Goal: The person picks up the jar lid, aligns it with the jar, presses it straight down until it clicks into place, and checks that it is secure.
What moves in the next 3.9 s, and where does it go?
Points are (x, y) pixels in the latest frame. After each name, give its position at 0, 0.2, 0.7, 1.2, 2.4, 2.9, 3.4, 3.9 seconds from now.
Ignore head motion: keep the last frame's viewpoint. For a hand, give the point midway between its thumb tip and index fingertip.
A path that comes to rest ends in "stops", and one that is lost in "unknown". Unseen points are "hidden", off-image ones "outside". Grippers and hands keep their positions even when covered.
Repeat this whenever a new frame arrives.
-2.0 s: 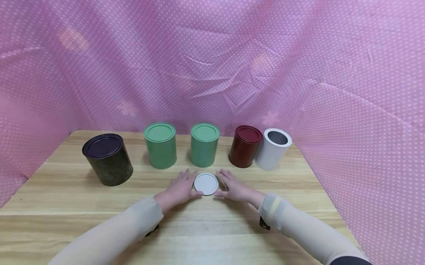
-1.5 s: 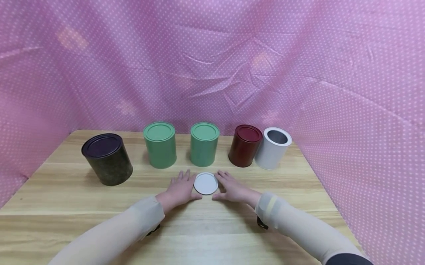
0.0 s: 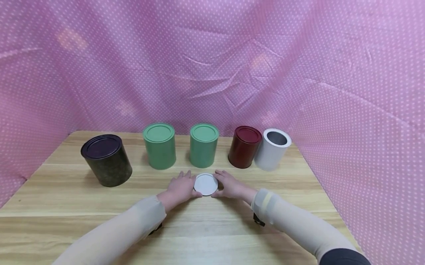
white round jar lid: (206, 184) (205, 184) (205, 184) (207, 180) (216, 157) (221, 151) (233, 141) (244, 137)
left hand: (196, 186) (196, 186) (196, 185) (200, 182) (206, 157) (210, 150) (222, 140) (232, 136)

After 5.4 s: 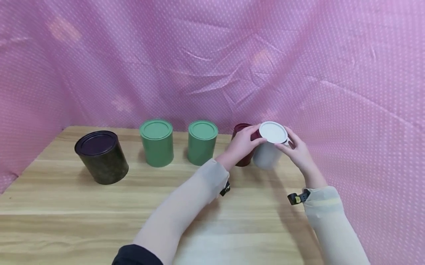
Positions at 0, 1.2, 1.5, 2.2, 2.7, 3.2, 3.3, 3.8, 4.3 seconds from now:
left hand: (261, 132) (270, 133) (271, 134) (268, 135) stops

